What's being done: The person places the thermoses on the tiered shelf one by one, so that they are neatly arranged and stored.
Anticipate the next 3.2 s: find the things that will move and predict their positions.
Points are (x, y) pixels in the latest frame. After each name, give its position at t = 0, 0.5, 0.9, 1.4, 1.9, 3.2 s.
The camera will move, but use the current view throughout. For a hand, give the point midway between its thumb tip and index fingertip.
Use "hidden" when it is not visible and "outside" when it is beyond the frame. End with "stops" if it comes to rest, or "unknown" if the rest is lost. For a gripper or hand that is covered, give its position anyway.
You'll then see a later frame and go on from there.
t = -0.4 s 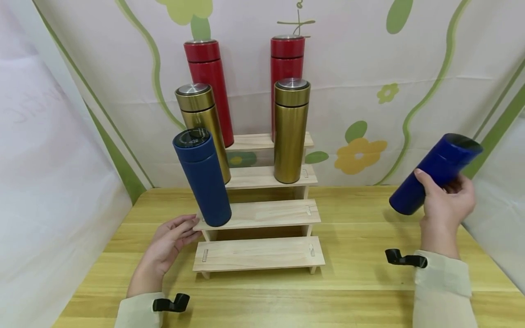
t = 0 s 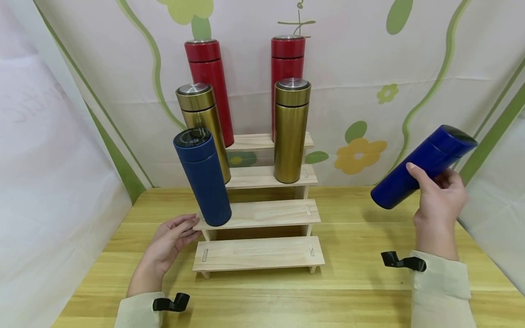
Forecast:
glossy royal blue thermos: (423, 168) (401, 164) (376, 170) (358, 176) (333, 172) hidden
right hand: (424, 164) (403, 161) (378, 164) (358, 171) (332, 169) unknown

